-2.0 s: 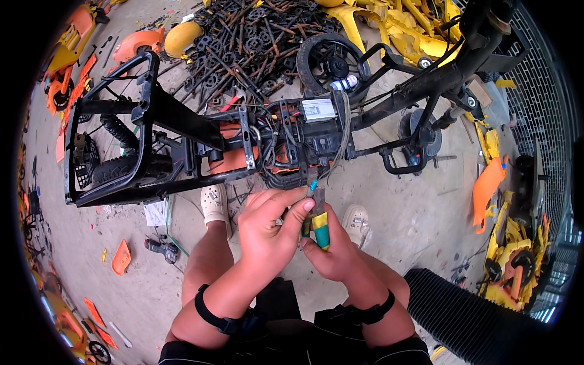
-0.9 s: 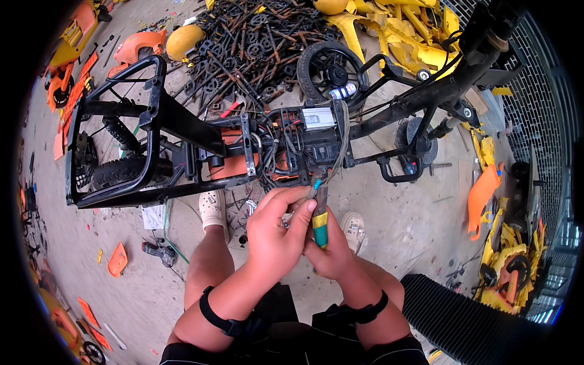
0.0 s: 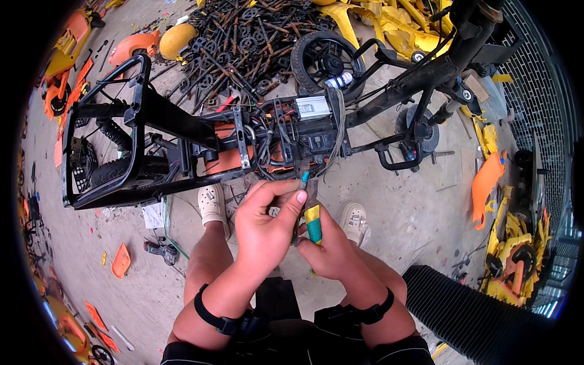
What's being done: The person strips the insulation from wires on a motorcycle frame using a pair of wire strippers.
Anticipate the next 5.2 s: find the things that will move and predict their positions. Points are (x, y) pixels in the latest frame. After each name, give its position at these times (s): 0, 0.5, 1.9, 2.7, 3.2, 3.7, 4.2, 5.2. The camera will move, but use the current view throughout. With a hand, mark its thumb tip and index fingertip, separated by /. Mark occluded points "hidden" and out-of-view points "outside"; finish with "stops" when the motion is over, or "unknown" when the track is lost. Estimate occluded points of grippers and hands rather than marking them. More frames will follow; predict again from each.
green and yellow pliers: (312, 214) (309, 214) (355, 199) (329, 211) (329, 220) (326, 221) stops
short wire with teal connector: (305, 179) (300, 177) (260, 163) (324, 180) (325, 190) (322, 191) stops
left hand: (301, 197)/(297, 187) (298, 198)/(294, 187) (259, 175)/(263, 174) (323, 197)/(317, 184) (323, 209)/(318, 194) (322, 209)/(316, 195) (317, 207)/(313, 197) (315, 206)/(312, 196)
right hand: (300, 240)/(303, 194) (298, 240)/(297, 200) (340, 215)/(339, 194) (322, 237)/(321, 204) (320, 245)/(322, 210) (318, 247)/(318, 210) (318, 247)/(321, 205) (300, 238)/(311, 208)

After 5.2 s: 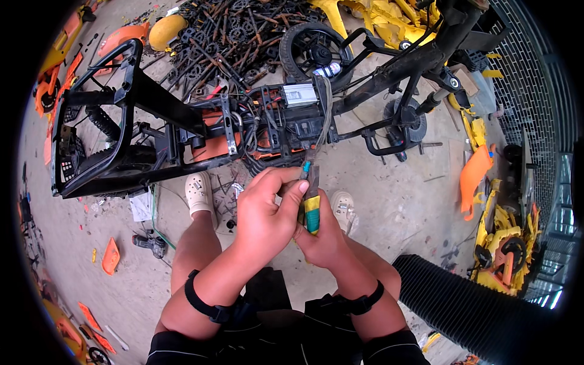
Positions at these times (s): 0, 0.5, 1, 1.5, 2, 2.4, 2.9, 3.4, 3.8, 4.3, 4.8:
green and yellow pliers: (312, 204) (306, 202) (306, 208) (316, 212) (313, 207) (398, 186) (302, 205) (297, 203) (296, 200) (300, 199) (302, 197)
short wire with teal connector: (306, 169) (294, 169) (288, 175) (297, 176) (297, 173) (273, 183) (277, 165) (287, 170) stops
left hand: (302, 185)/(299, 176) (289, 186)/(286, 173) (270, 197)/(276, 180) (286, 187)/(291, 191) (288, 182)/(296, 194) (270, 192)/(280, 198) (276, 177)/(280, 174) (283, 184)/(283, 180) (281, 184)/(280, 176) (276, 183)/(278, 173) (280, 184)/(280, 171)
right hand: (288, 221)/(299, 191) (290, 217)/(300, 197) (293, 228)/(303, 207) (299, 234)/(302, 217) (294, 229)/(298, 209) (381, 181)/(383, 170) (300, 229)/(287, 200) (289, 228)/(284, 199) (291, 226)/(290, 192) (300, 222)/(301, 188) (297, 226)/(300, 191)

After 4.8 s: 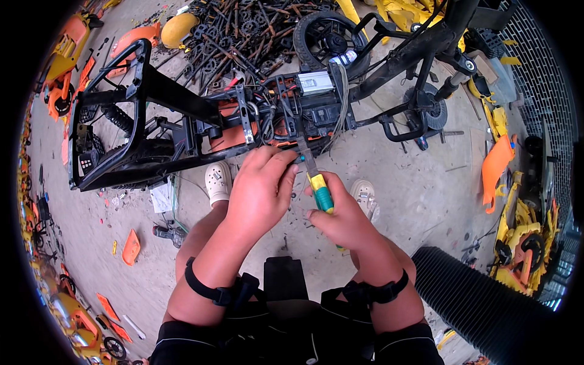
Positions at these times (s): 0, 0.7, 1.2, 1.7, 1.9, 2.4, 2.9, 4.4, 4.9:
green and yellow pliers: (318, 183) (321, 187) (324, 199) (324, 194) (318, 189) (320, 196) (320, 194) (315, 196) (305, 195)
right hand: (312, 213)/(316, 178) (318, 214)/(317, 178) (320, 232)/(306, 196) (321, 227)/(310, 192) (316, 217)/(317, 184) (314, 225)/(304, 194) (315, 226)/(302, 194) (319, 234)/(288, 190) (306, 226)/(285, 189)

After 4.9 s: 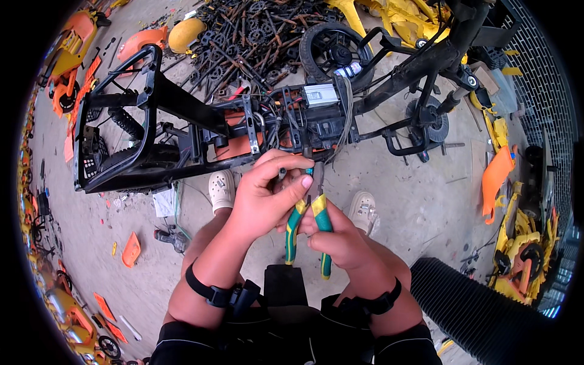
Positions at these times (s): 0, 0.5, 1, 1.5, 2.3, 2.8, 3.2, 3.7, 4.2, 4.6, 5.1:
green and yellow pliers: (310, 207) (313, 208) (324, 203) (324, 205) (324, 206) (322, 204) (318, 204) (332, 210) (345, 222) (348, 234) (358, 237)
short wire with teal connector: (301, 172) (303, 174) (297, 163) (310, 173) (314, 178) (308, 179) (307, 177) (325, 180) (344, 195) (355, 211) (354, 225)
left hand: (307, 181)/(309, 166) (306, 178)/(308, 171) (295, 164)/(301, 155) (309, 177)/(307, 169) (312, 185)/(310, 178) (307, 185)/(304, 178) (305, 182)/(303, 176) (324, 187)/(323, 178) (344, 200)/(346, 194) (352, 214)/(357, 209) (355, 224)/(362, 217)
right hand: (310, 237)/(291, 202) (311, 239)/(295, 206) (319, 234)/(309, 190) (317, 235)/(311, 192) (316, 235)/(312, 199) (308, 226)/(309, 203) (303, 220)/(301, 212) (316, 221)/(316, 217) (332, 237)/(322, 226) (332, 243)/(326, 240) (336, 250)/(335, 244)

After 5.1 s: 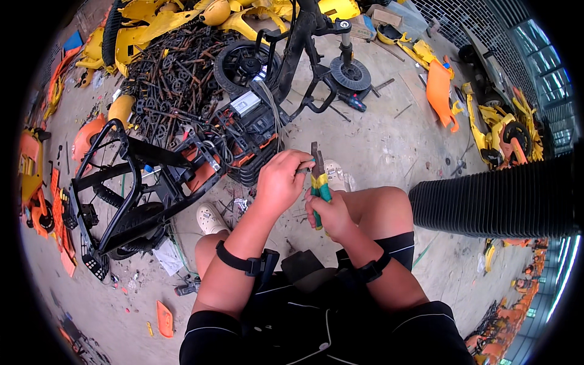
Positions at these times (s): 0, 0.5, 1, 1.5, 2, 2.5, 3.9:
green and yellow pliers: (319, 182) (322, 167) (299, 189) (305, 187) (299, 188) stops
short wire with teal connector: (305, 170) (268, 148) (286, 164) (292, 164) (288, 165) stops
left hand: (306, 169)/(306, 160) (265, 149)/(266, 146) (287, 169)/(282, 162) (293, 170)/(288, 162) (288, 172)/(283, 165) (290, 170)/(285, 163) (285, 170)/(281, 163)
right hand: (309, 200)/(307, 197) (310, 184)/(304, 181) (296, 215)/(286, 202) (300, 209)/(296, 199) (296, 208)/(294, 190) (297, 206)/(295, 191) (295, 208)/(294, 186)

